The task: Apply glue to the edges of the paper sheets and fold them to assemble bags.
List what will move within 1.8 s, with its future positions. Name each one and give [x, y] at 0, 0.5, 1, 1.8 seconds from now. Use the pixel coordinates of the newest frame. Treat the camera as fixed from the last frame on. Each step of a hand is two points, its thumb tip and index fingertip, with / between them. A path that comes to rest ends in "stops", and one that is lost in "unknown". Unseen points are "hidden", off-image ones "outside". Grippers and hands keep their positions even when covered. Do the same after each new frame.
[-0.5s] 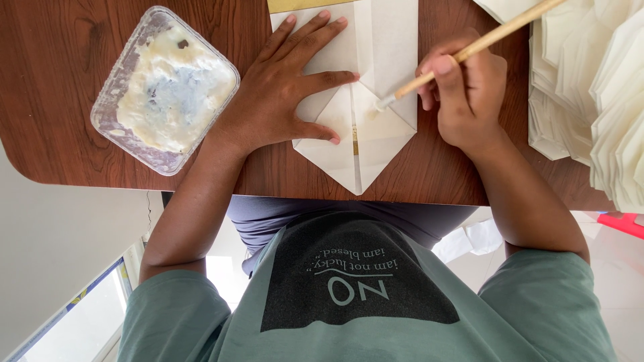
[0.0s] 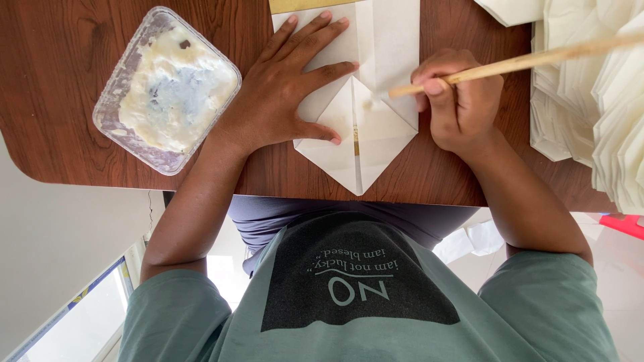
long wooden glue brush: [503, 67] [502, 67] [497, 120] [513, 135]
left hand: [342, 141]/[353, 67] [341, 141]/[352, 64] [340, 142]/[355, 53] [363, 150]/[359, 127]
right hand: [435, 79]/[420, 77] [438, 70]/[424, 68] [399, 98]/[401, 92] [402, 137]/[411, 122]

